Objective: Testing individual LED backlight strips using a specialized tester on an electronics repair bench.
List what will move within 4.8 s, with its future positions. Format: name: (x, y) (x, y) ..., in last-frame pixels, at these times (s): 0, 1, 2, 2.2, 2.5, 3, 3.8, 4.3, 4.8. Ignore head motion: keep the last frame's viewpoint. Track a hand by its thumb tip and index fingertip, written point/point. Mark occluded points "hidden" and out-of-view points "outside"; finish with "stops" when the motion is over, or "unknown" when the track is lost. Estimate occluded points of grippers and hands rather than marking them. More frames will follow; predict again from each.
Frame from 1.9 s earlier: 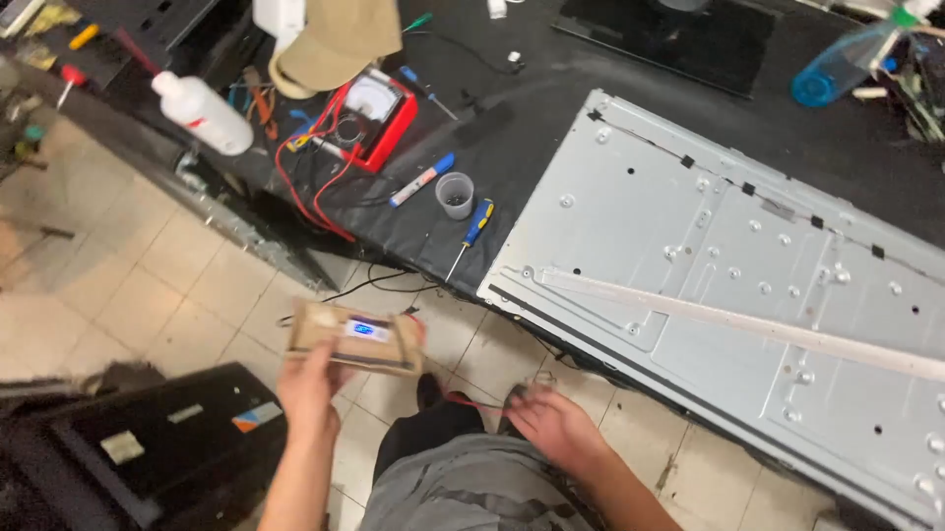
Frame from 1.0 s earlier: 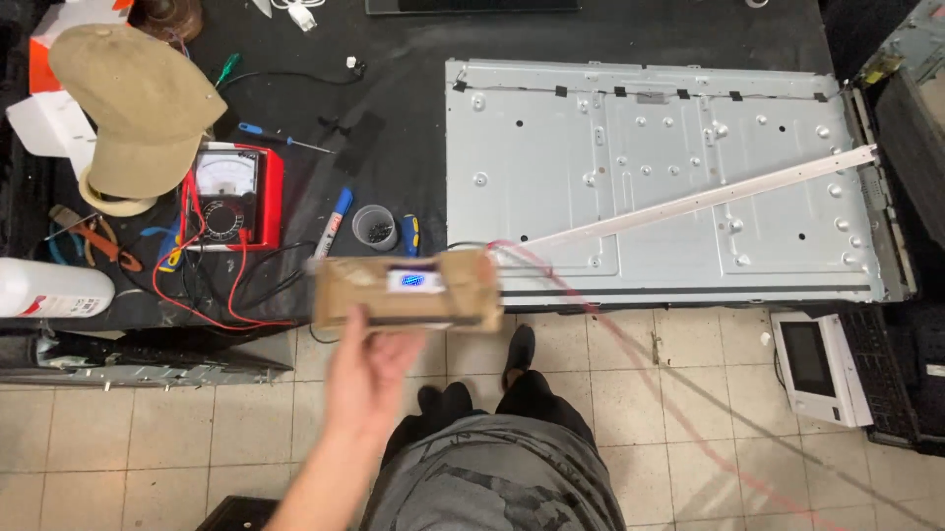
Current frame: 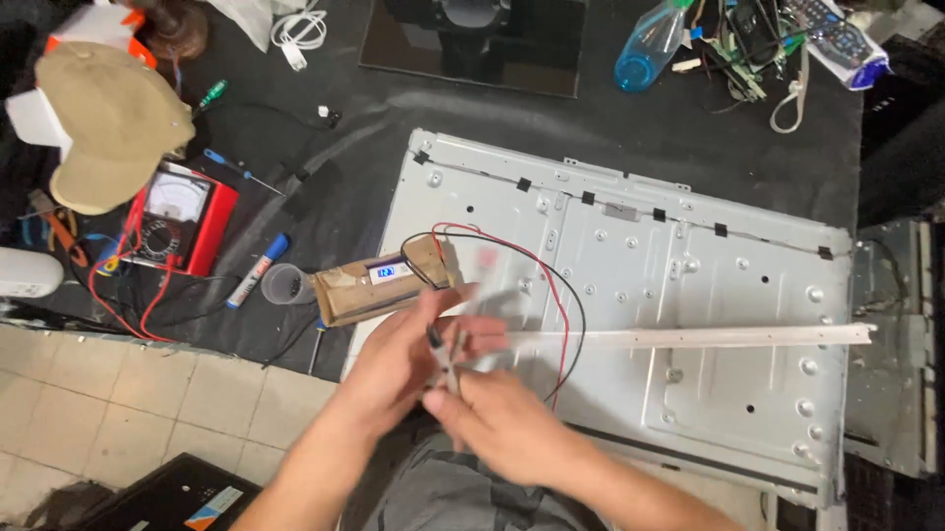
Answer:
long LED backlight strip: (664, 338) (642, 340) (680, 315) (678, 317) (687, 291) (700, 301) (683, 292) (673, 308) (677, 310)
red-tipped test probe: (472, 295) hidden (508, 396) (508, 409) (517, 418) (542, 436) (507, 424) (491, 420) (493, 420)
black-tipped test probe: (443, 358) hidden (524, 385) (524, 400) (530, 407) (548, 425) (507, 416) stops
left hand: (427, 300)/(468, 295) (129, 280)/(130, 289) (465, 381)/(492, 367) (470, 374)/(488, 370) (500, 378)/(499, 383) (534, 396)/(519, 401) (510, 400)/(486, 397) (486, 393)/(472, 389) (493, 393)/(476, 386)
right hand: (446, 396)/(468, 433) (593, 330)/(593, 326) (599, 344)/(602, 333) (627, 340)/(601, 340) (635, 330)/(610, 338) (663, 335)/(632, 339) (632, 321)/(625, 324) (640, 333)/(627, 330) (626, 339)/(619, 326)

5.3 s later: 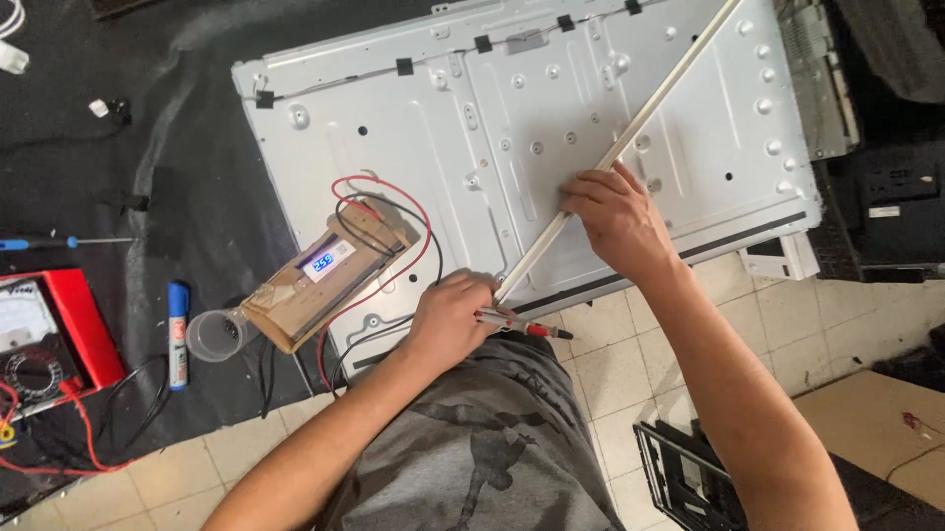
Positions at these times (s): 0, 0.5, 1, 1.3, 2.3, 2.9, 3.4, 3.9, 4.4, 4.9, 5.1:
long LED backlight strip: (620, 148) (603, 144) (618, 117) (584, 116) (578, 129) (572, 125) (583, 119) (586, 147) (571, 152) stops
red-tipped test probe: (517, 324) (414, 274) (480, 312) (491, 309) (434, 289) (445, 318) (513, 242) (522, 242) (520, 246) (507, 252) (488, 246)
black-tipped test probe: (529, 323) (427, 242) (504, 288) (513, 284) (462, 251) (503, 280) (542, 307) (547, 271) (541, 272) stops
left hand: (505, 308)/(483, 315) (436, 270)/(447, 293) (482, 299)/(484, 294) (489, 302)/(489, 295) (447, 281)/(454, 296) (450, 319)/(461, 340) (507, 262)/(489, 256) (515, 256)/(507, 262) (522, 257)/(517, 260) (509, 261)/(508, 262) (510, 274)/(490, 269)
right hand: (580, 208)/(567, 202) (568, 196)/(555, 197) (558, 206)/(541, 211) (547, 200)/(537, 201) (539, 220)/(526, 197) (478, 290)/(465, 265) (541, 313)/(530, 297) (520, 280)/(540, 255) (505, 295)/(538, 259) stops

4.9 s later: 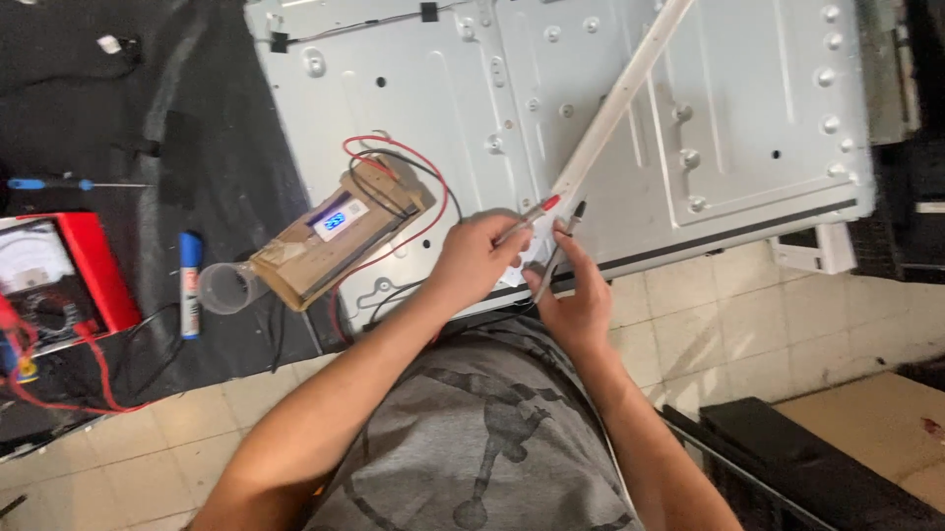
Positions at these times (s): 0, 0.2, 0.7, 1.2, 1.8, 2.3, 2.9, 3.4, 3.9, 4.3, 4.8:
long LED backlight strip: (605, 122) (606, 119) (637, 89) (669, 46) (698, 147) (601, 166) (576, 168) (537, 193) (523, 198) (519, 202) (506, 204)
red-tipped test probe: (524, 220) (505, 212) (511, 204) (500, 205) (452, 264) (435, 266) (430, 275) (428, 256) (440, 257) (365, 263) (369, 334)
black-tipped test probe: (558, 251) (560, 249) (590, 235) (609, 192) (553, 262) (501, 262) (516, 252) (485, 280) (468, 272) (475, 284) (465, 285)
left hand: (526, 230)/(525, 231) (527, 243)/(505, 237) (524, 250)/(508, 239) (528, 227)/(509, 243) (480, 294)/(466, 284) (448, 293)/(421, 297) (435, 297)/(405, 301) (436, 284)/(406, 291) (435, 276)/(426, 269) (373, 293)/(378, 246) (386, 330)/(385, 313)
right hand: (520, 269)/(557, 234) (522, 265)/(560, 232) (556, 241)/(599, 211) (559, 207)/(626, 168) (504, 276)/(555, 249) (449, 271)/(509, 248) (492, 257)/(531, 235) (473, 273)/(496, 254) (440, 277)/(473, 255) (451, 284)/(480, 265) (444, 280)/(470, 264)

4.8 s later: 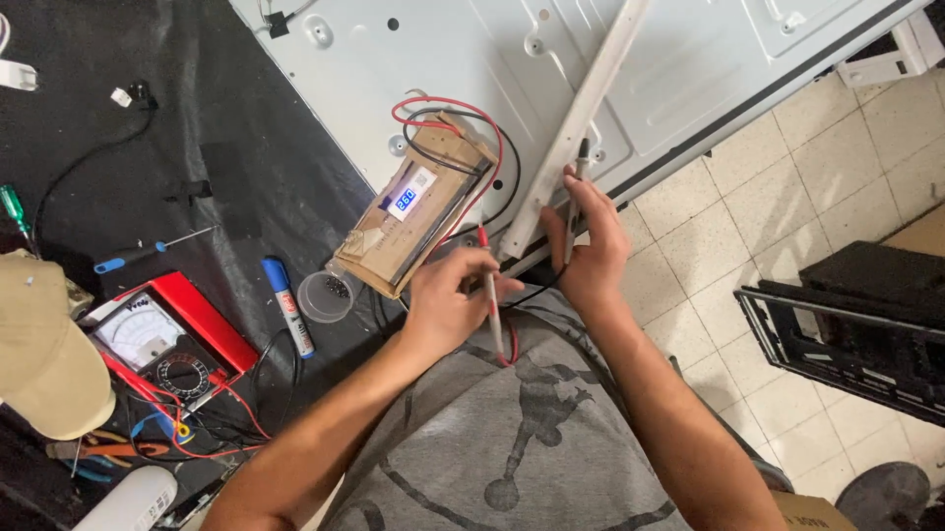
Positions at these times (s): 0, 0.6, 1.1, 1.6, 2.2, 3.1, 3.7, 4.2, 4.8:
long LED backlight strip: (594, 91) (594, 88) (591, 97) (588, 103) (590, 98) (584, 106) (579, 107) (582, 99) (596, 57)
red-tipped test probe: (490, 288) (493, 255) (510, 255) (515, 257) (519, 252) (516, 247) (514, 246) (514, 246) (538, 203)
black-tipped test probe: (573, 202) (574, 229) (562, 222) (557, 234) (559, 229) (567, 291) (562, 291) (579, 295) (626, 192)
left hand: (505, 278)/(499, 261) (515, 250)/(511, 237) (522, 246)/(526, 236) (527, 251)/(533, 232) (525, 250)/(537, 226) (532, 246)/(534, 226) (530, 247)/(531, 225) (530, 245)/(533, 223) (534, 193)/(544, 172)
right hand: (546, 206)/(572, 177) (547, 236)/(565, 204) (529, 244)/(551, 204) (534, 244)/(545, 217) (542, 235)/(545, 216) (549, 293)/(548, 270) (540, 289)/(540, 266) (560, 288)/(563, 266) (603, 178)/(593, 171)

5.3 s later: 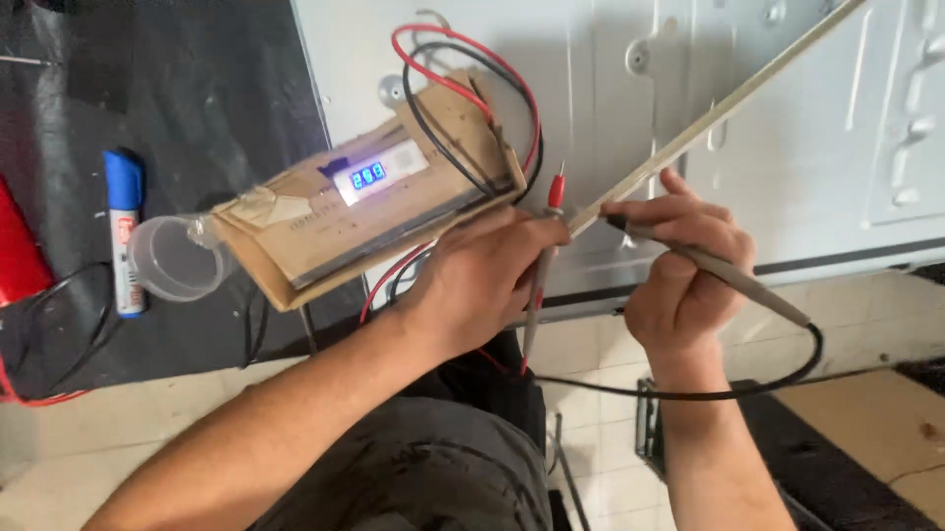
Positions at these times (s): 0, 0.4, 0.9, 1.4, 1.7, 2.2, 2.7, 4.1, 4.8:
long LED backlight strip: (723, 106) (727, 48) (723, 72) (713, 77) (706, 81) (665, 99) (670, 90) (662, 88) (683, 78)
red-tipped test probe: (542, 265) (522, 247) (537, 265) (529, 274) (531, 273) (526, 272) (523, 273) (521, 271) (504, 288)
black-tipped test probe: (709, 265) (667, 185) (664, 171) (652, 167) (646, 182) (625, 213) (626, 212) (613, 201) (614, 214)
left hand: (525, 276)/(557, 241) (515, 252)/(535, 231) (517, 229)/(539, 227) (509, 237)/(535, 232) (506, 230)/(534, 227) (514, 234)/(533, 228) (511, 235)/(533, 224) (515, 234)/(533, 221) (525, 267)/(507, 232)
right hand: (678, 243)/(653, 230) (624, 202)/(616, 178) (623, 191)/(592, 179) (604, 202)/(593, 181) (594, 207)/(585, 186) (600, 233)/(587, 209) (603, 222)/(591, 206) (579, 212)/(572, 194) (586, 217)/(580, 201)

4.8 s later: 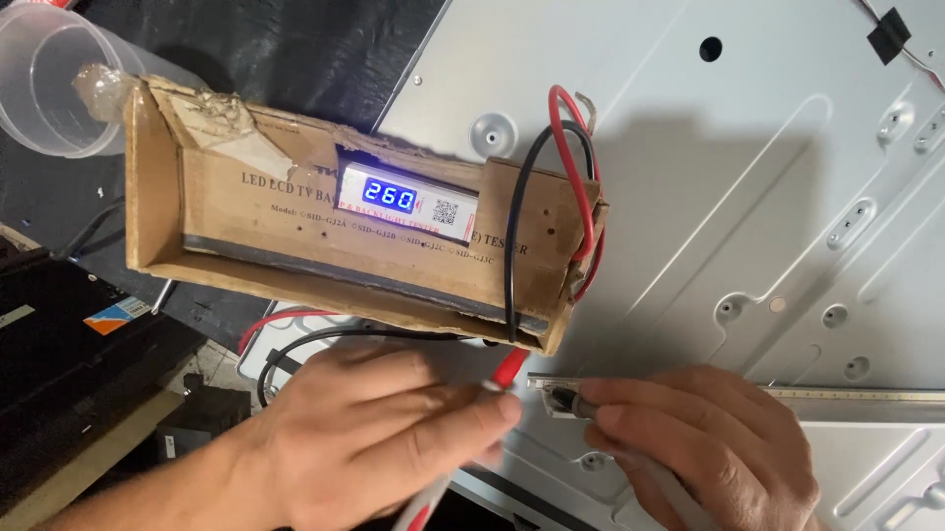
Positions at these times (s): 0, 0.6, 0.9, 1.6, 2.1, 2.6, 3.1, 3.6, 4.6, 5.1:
long LED backlight strip: (842, 404) (850, 404) (847, 402) (914, 392) outside (839, 387) (843, 389) (865, 402) (918, 440) (929, 442)
red-tipped test probe: (450, 465) (438, 453) (435, 458) (460, 443) (475, 414) (453, 443) (439, 439) (505, 442) (533, 460) (549, 458)
black-tipped test probe: (635, 465) (633, 467) (630, 468) (608, 453) (628, 428) (607, 443) (612, 445) (631, 475) (615, 517) outside
left hand: (494, 451)/(512, 399) (518, 423)/(529, 420) (523, 435)/(528, 421) (507, 439)/(525, 416) (487, 415)/(505, 404) (520, 423)/(523, 399) (510, 409)/(518, 396) (534, 417)/(561, 401) (572, 415)/(584, 417) (567, 423)/(595, 428)
right hand: (596, 431)/(608, 414) (576, 436)/(605, 423) (575, 434)/(606, 423) (597, 444)/(604, 418) (610, 435)/(626, 418) (586, 437)/(604, 422) (576, 435)/(602, 418) (604, 480)/(617, 460) (620, 459)/(633, 448) (601, 459)/(667, 483)

